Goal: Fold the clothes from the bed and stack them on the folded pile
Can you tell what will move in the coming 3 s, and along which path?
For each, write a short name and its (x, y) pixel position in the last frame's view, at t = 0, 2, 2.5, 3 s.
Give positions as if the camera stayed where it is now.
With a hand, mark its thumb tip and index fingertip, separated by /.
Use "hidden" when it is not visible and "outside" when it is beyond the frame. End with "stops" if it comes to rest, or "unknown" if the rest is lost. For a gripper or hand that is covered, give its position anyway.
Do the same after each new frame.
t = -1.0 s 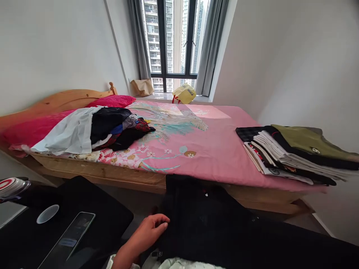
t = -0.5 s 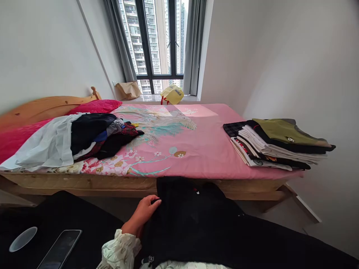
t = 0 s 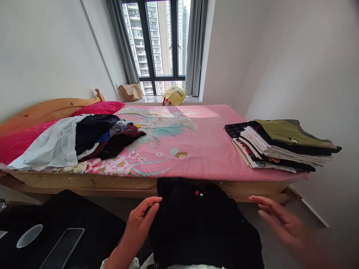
black long-sleeved top with white lettering: (202, 228) (279, 168) (308, 166) (264, 176)
left hand: (158, 206)/(160, 202) (191, 161)/(192, 151) (199, 186)/(195, 176) (176, 138)/(179, 139)

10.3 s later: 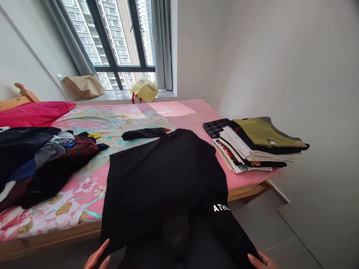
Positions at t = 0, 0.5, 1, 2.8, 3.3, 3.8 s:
black long-sleeved top with white lettering: hidden (168, 182) (164, 160) (163, 173) (163, 173) (160, 172)

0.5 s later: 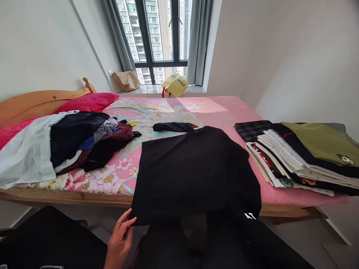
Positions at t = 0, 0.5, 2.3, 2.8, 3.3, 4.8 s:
black long-sleeved top with white lettering: (192, 176) (192, 154) (188, 166) (187, 166) (185, 165) (183, 164)
left hand: (133, 226)/(136, 219) (137, 171)/(136, 167) (134, 173)/(136, 180) (139, 174)/(139, 176) (138, 175)/(135, 177) (155, 182)/(152, 171)

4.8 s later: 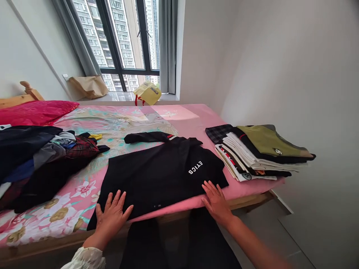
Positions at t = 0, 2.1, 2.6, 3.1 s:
black long-sleeved top with white lettering: (160, 178) (177, 163) (165, 169) (169, 176)
left hand: (128, 206)/(125, 193) (187, 130)/(185, 129) (153, 133)/(153, 137) (120, 190)/(113, 193)
right hand: (204, 199)/(202, 186) (197, 198)/(190, 182) (194, 201)/(190, 186) (194, 204)/(189, 189)

